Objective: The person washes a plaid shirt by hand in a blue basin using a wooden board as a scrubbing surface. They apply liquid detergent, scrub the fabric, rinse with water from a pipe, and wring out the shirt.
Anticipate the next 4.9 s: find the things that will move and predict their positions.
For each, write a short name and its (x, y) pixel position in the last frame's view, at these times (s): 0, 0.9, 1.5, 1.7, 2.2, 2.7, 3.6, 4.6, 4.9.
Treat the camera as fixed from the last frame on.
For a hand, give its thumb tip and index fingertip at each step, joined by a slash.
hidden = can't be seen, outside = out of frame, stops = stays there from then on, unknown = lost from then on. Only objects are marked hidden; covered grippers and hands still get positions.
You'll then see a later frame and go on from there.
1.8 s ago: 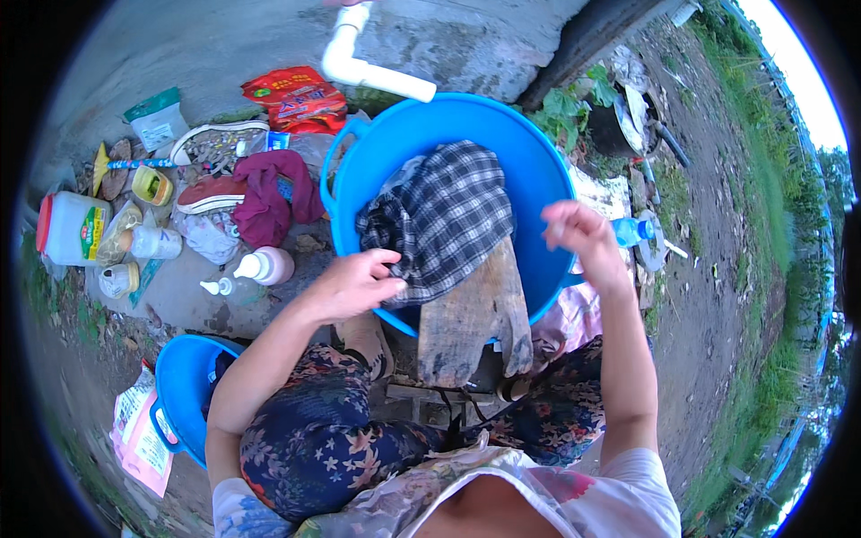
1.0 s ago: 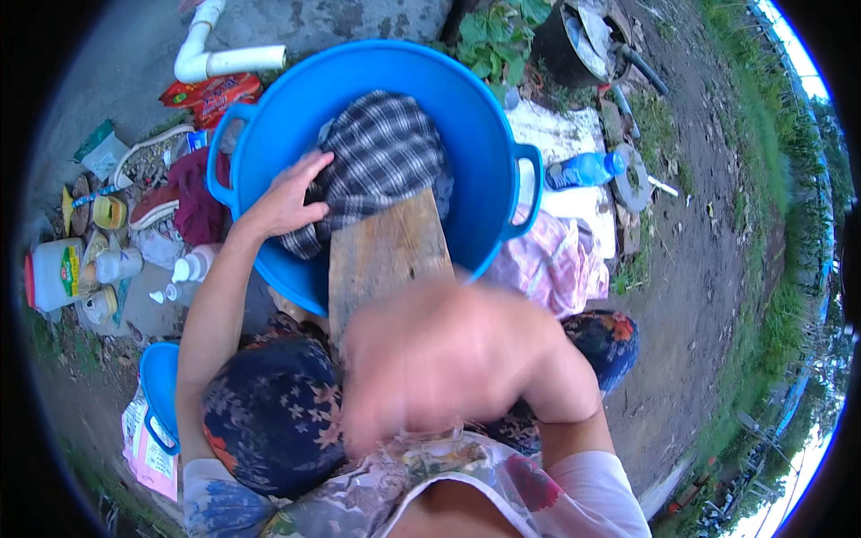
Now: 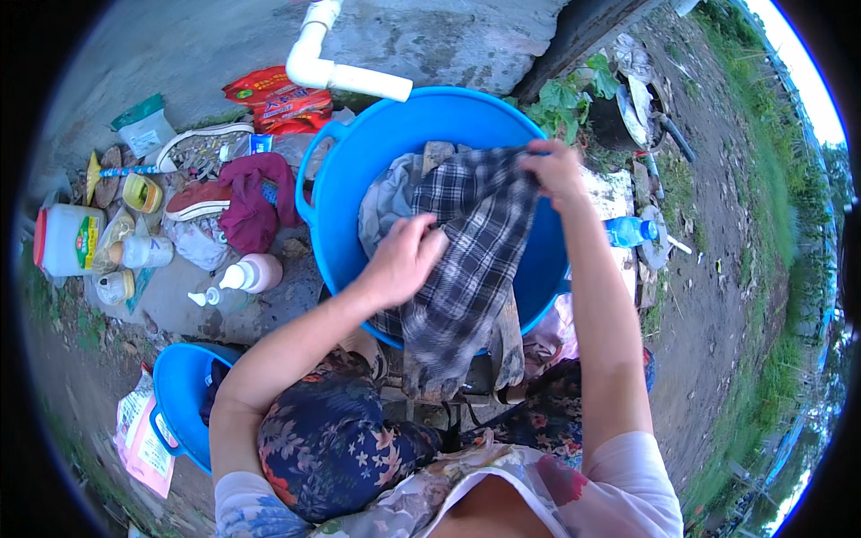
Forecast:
black and white plaid shirt: (464, 249) (477, 263) (466, 265) (452, 282) (459, 271) (467, 264) (455, 273) (465, 251) (454, 283)
left hand: (446, 246)/(438, 213) (472, 316)/(468, 232) (462, 306)/(442, 229) (459, 311)/(444, 235) (464, 314)/(450, 232) (465, 312)/(451, 229) (464, 310)/(449, 231) (465, 310)/(452, 231) (457, 314)/(448, 237)
right hand: (517, 157)/(532, 151) (480, 201)/(499, 181) (476, 197)/(488, 194) (440, 227)/(457, 222) (458, 199)/(474, 197) (465, 181)/(483, 180) (450, 210)/(471, 210) (466, 174)/(481, 159) (448, 235)/(451, 217)

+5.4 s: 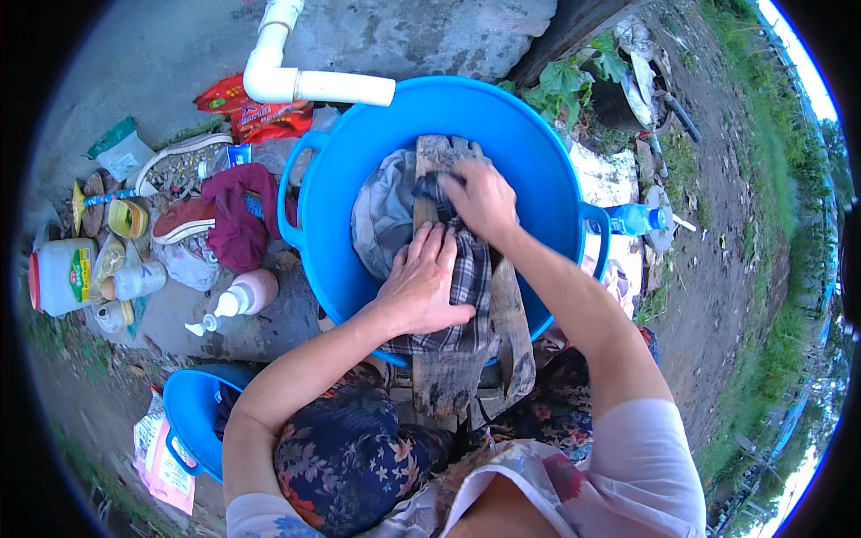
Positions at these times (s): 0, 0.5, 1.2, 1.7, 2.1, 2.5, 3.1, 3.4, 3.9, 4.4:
black and white plaid shirt: (461, 269) (410, 230) (414, 254) (471, 231) (474, 232) (453, 227) (448, 234) (467, 217) (458, 248) (491, 252)
left hand: (461, 305)/(441, 232) (395, 243)/(374, 211) (345, 231)/(311, 188) (454, 313)/(453, 231) (444, 311)/(425, 261) (461, 307)/(432, 233) (467, 310)/(446, 244) (452, 291)/(450, 255) (429, 266)/(418, 244) (473, 234)/(451, 202)
right hand: (443, 184)/(453, 179) (443, 255)/(438, 242) (524, 192)/(550, 159) (477, 160)/(499, 158) (524, 159)/(539, 161) (457, 241)/(480, 227) (446, 202)/(467, 199) (531, 154)/(543, 167) (493, 201)/(501, 174) (553, 150)/(577, 158)

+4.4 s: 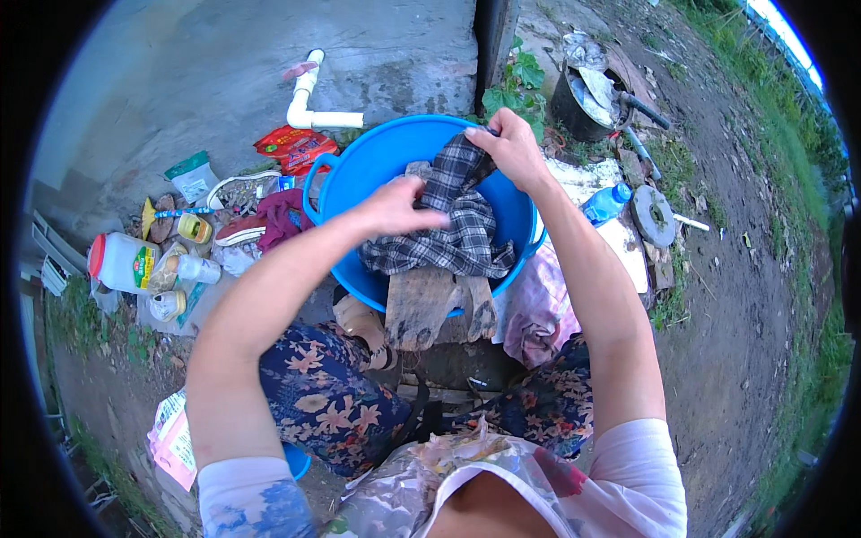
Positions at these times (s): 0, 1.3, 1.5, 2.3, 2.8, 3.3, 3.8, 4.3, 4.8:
black and white plaid shirt: (447, 222) (450, 106) (419, 89) (366, 174) (378, 166) (387, 145) (328, 93) (402, 219) (406, 248)
left hand: (434, 211)/(421, 195) (384, 119)/(393, 97) (365, 79)/(364, 56) (378, 93)/(394, 71) (308, 109)/(321, 108) (391, 73)/(367, 38) (373, 85)/(343, 56) (399, 267)/(400, 226) (433, 289)/(417, 238)
right hand: (467, 136)/(493, 139) outside outside (345, 99)/(349, 59) (486, 157)/(483, 129) (375, 57)/(385, 40) outside (445, 162)/(473, 168) (453, 226)/(455, 210)

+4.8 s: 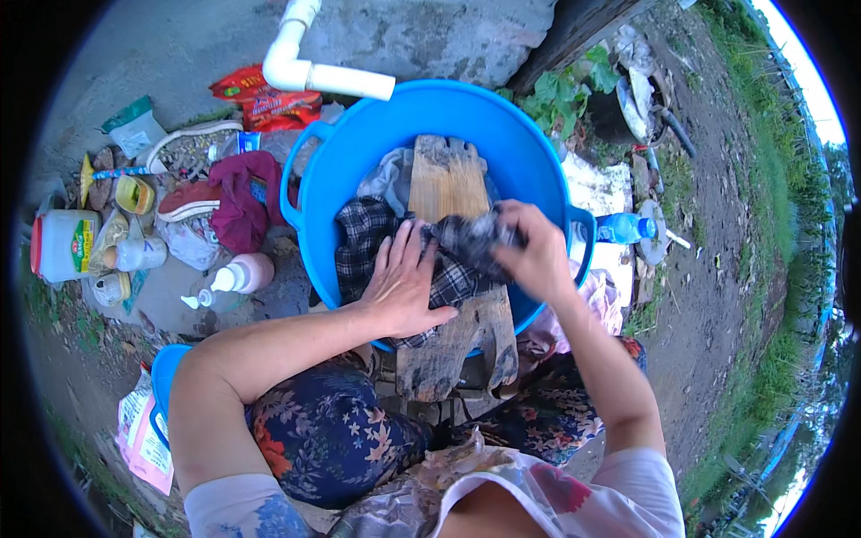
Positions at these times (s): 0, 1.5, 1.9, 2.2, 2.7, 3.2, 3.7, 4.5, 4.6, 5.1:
black and white plaid shirt: (424, 256) (403, 256) (436, 216) (434, 208) (439, 216) (435, 218) (436, 211) (430, 220) (410, 231) (433, 208)
left hand: (451, 309)/(435, 239) (457, 303)/(440, 242) (459, 281)/(435, 222) (467, 280)/(444, 220) (468, 273)/(446, 215) (468, 272)/(445, 215) (462, 245)/(437, 196) (467, 253)/(430, 195) (461, 255)/(428, 200) (468, 252)/(432, 195)
right hand: (489, 242)/(496, 222) (429, 254)/(447, 236) (469, 110)/(482, 109) outside outside outside outside (447, 143)/(461, 135) (432, 189)/(442, 173) outside

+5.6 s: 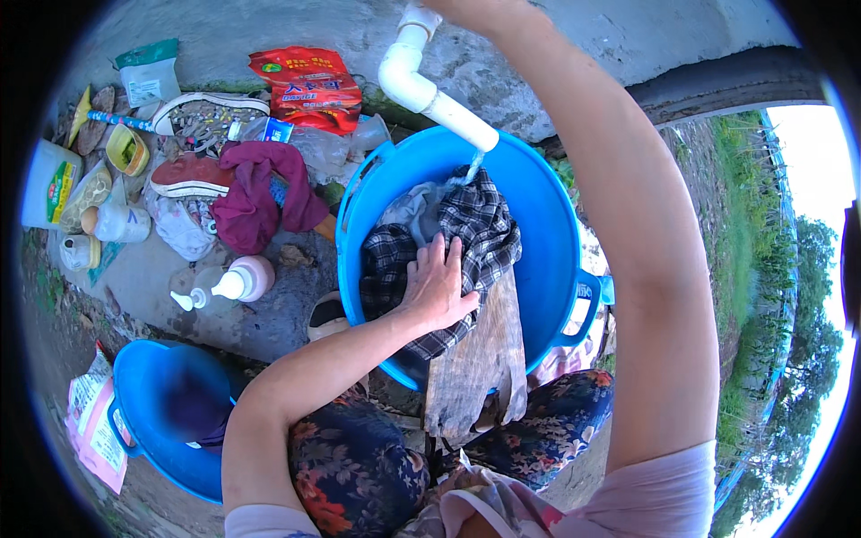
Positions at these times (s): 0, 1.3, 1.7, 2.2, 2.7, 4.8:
black and white plaid shirt: (451, 253) (446, 291) (423, 297) (431, 294) (443, 287) (413, 295)
left hand: (468, 294)/(448, 237) (466, 330)/(461, 262) (463, 329)/(465, 267) (468, 325)/(464, 266) (472, 325)/(471, 266) (459, 318)/(455, 264)
right hand: outside (463, 228)/(477, 226) (458, 262)/(473, 257) (460, 239)/(479, 241) (476, 221)/(489, 212) (471, 297)/(488, 286)

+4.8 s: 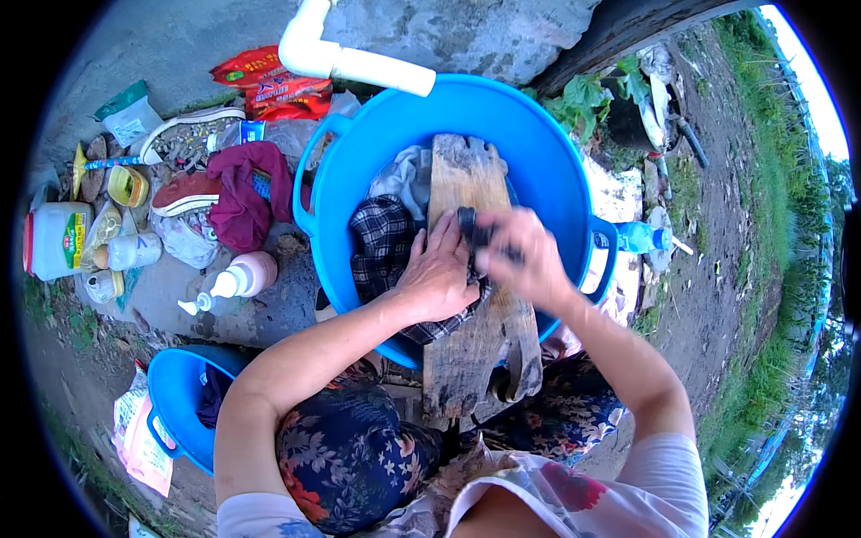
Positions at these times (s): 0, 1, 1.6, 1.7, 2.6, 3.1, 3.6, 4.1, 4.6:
black and white plaid shirt: (417, 266) (415, 267) (458, 235) (454, 234) (450, 237) (510, 267) (515, 254) (480, 256) (459, 264)
left hand: (472, 287)/(465, 229) (476, 291)/(472, 231) (447, 246)/(432, 226) (444, 240)/(439, 233) (378, 198)/(382, 193) (364, 211)/(368, 156) (438, 279)/(451, 205) (469, 325)/(468, 236) (484, 318)/(473, 242)
right hand: (477, 264)/(495, 250) (466, 251)/(483, 246) (490, 250)/(493, 264) (480, 251)/(487, 256) (506, 314)/(520, 260) (681, 273)/(669, 203) (605, 278)/(613, 220) (494, 177)/(523, 172) (496, 168)/(502, 161)

